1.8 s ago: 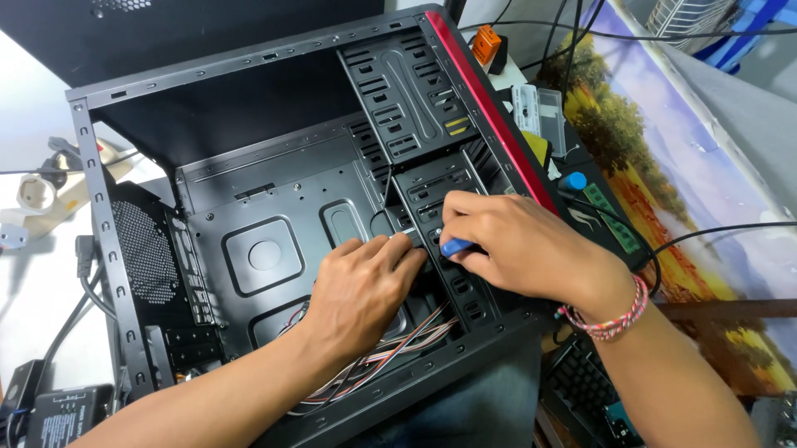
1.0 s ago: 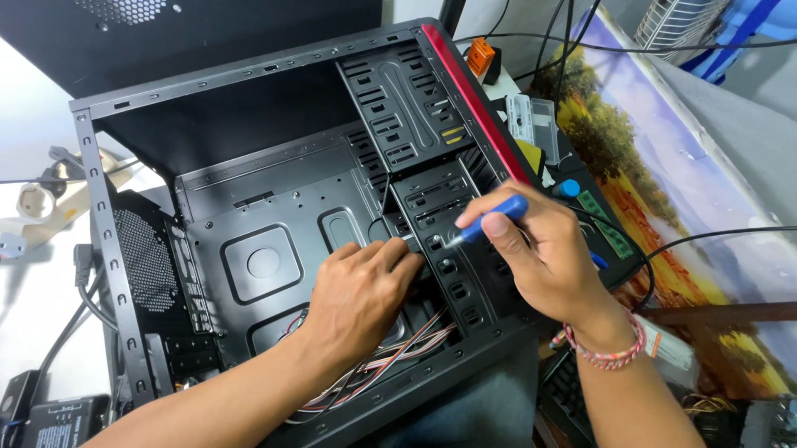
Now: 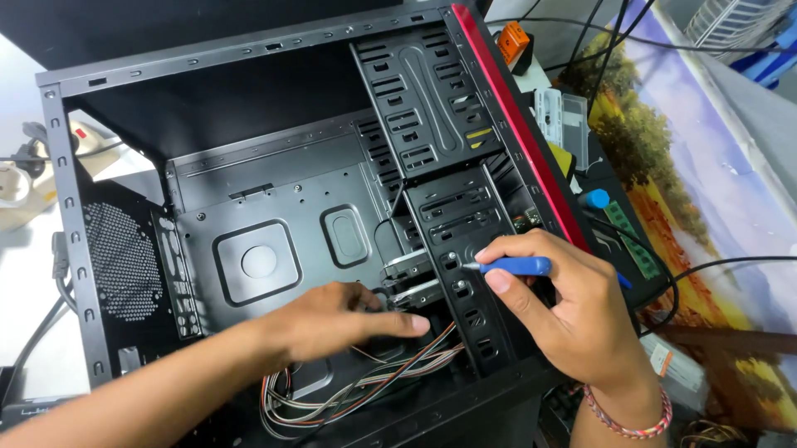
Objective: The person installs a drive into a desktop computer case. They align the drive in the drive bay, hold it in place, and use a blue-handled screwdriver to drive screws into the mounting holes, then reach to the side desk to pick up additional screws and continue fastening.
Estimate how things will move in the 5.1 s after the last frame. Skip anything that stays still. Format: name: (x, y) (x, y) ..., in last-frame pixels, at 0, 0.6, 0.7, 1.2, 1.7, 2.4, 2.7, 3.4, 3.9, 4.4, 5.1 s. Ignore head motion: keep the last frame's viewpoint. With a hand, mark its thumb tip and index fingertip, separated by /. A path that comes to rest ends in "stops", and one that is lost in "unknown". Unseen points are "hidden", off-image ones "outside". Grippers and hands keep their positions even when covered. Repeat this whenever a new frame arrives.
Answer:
blue-handled screwdriver: (513, 266) (511, 280) (506, 283) (509, 278) (503, 278) (497, 271) (490, 277) (485, 277) (474, 276) stops
small silver screw: (464, 265) (468, 276) (466, 284) (463, 284) (459, 283) (457, 280) (457, 278) (462, 281) (458, 279) stops
left hand: (415, 328)/(370, 320) (425, 310)/(400, 275) (425, 307)/(392, 264) (435, 306)/(401, 259) (430, 308)/(400, 252) (430, 305)/(404, 252) (431, 305)/(402, 250) stops
right hand: (492, 274)/(493, 258) (490, 284)/(494, 267) (487, 288)/(492, 274) (488, 284)/(495, 272) (479, 287)/(488, 272) (474, 283)/(486, 270) (467, 286)/(472, 252) (492, 277)/(482, 236) (483, 273)/(476, 238) (479, 273)/(473, 241) (498, 275)/(477, 234)

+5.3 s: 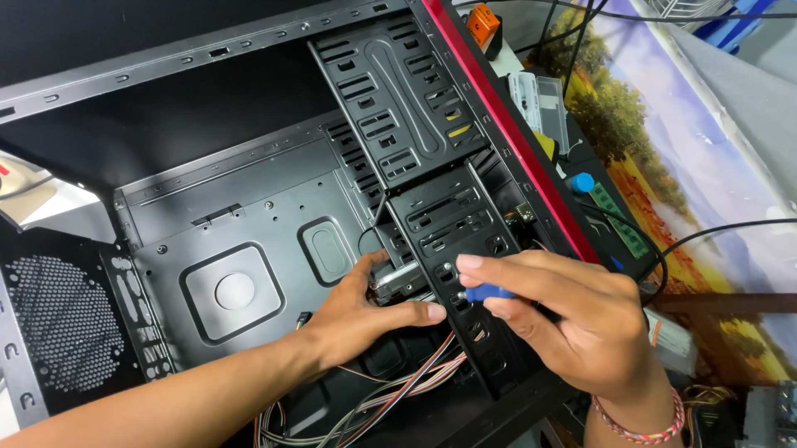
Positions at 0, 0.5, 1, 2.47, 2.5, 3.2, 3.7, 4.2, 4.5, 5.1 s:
right hand: (489, 291)/(483, 254) (489, 289)/(486, 254) (494, 281)/(484, 241) (480, 287)/(481, 262) (480, 288)/(481, 262) (492, 282)/(487, 251) (482, 284)/(496, 257) (483, 282)/(494, 252) (484, 281)/(490, 250) (475, 291)/(501, 257)

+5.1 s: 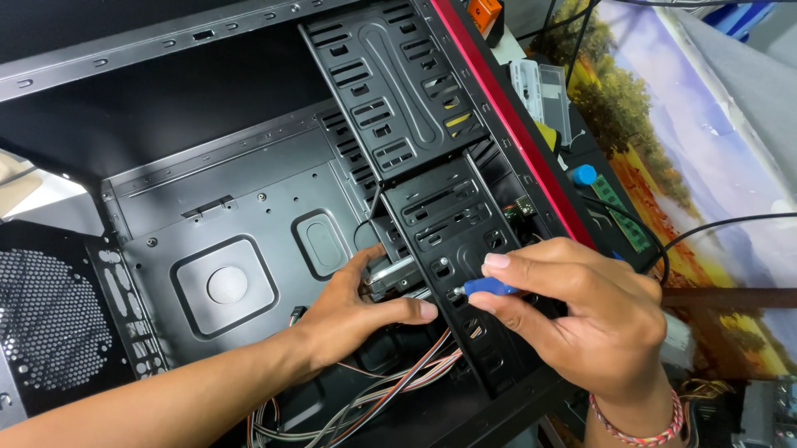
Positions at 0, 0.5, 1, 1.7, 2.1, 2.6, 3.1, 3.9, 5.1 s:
blue-handled screwdriver: (486, 287) (484, 289) (490, 293) (477, 288) (482, 291) (486, 281) (487, 285) (533, 264) (518, 252)
silver and black hard drive: (395, 279) (395, 279) (395, 280) (394, 280) (393, 279) (394, 278) (396, 280) (409, 289) (410, 287)
small silver screw: (457, 291) (458, 291) (456, 292) (453, 296) (454, 294) (459, 294) (462, 297) (495, 294) (481, 278)
left hand: (424, 313)/(383, 253) (425, 313)/(382, 252) (426, 314)/(380, 252) (424, 313)/(383, 254) (424, 313)/(381, 253) (426, 313)/(379, 250) (423, 312)/(379, 250) (406, 298)/(383, 265) (411, 324)/(391, 232)
right hand: (474, 290)/(502, 256) (484, 287)/(499, 254) (474, 289)/(493, 264) (486, 281)/(480, 237) (469, 289)/(484, 255) (490, 275)/(498, 240) (488, 283)/(505, 251) (542, 259)/(563, 221) (523, 253)/(548, 219)

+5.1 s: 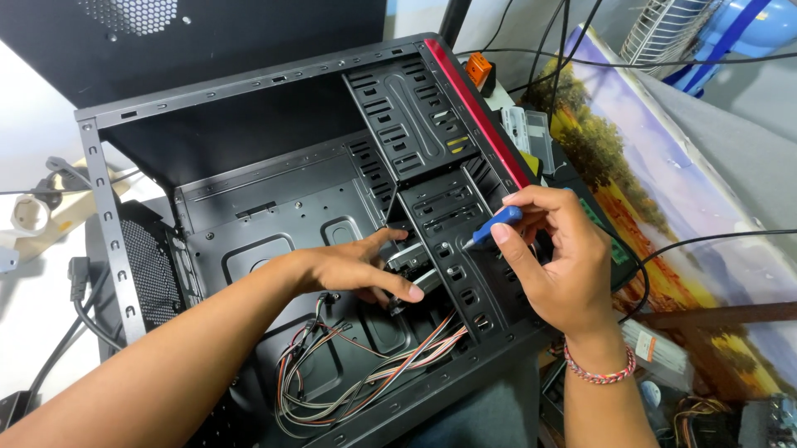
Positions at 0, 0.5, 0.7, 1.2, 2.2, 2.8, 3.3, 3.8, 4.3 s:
blue-handled screwdriver: (493, 227) (499, 229) (499, 231) (501, 228) (481, 246) (480, 248) (475, 253) stops
small silver screw: (466, 248) (470, 251) (471, 251) (469, 248) (452, 259) (452, 263) (446, 270) stops
left hand: (414, 295)/(399, 235) (414, 311)/(393, 214) (423, 315)/(402, 231) (407, 299)/(407, 290) (391, 301)/(404, 287) (403, 305)/(399, 301) (394, 308)/(401, 296) (400, 308)/(400, 299) (402, 306)/(400, 301)
right hand: (497, 227)/(514, 200) (501, 230)/(519, 204) (501, 233)/(518, 206) (505, 233)/(523, 205) (482, 244)/(494, 222) (477, 245)/(491, 226) (472, 253)/(484, 231) stops

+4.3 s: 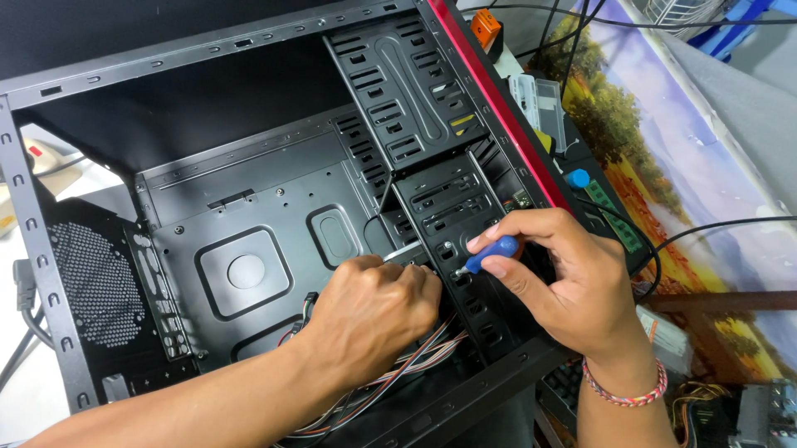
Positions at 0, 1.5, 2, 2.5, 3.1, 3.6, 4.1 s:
blue-handled screwdriver: (489, 255) (480, 256) (473, 262) (478, 263) (484, 253) (475, 258) (488, 258)

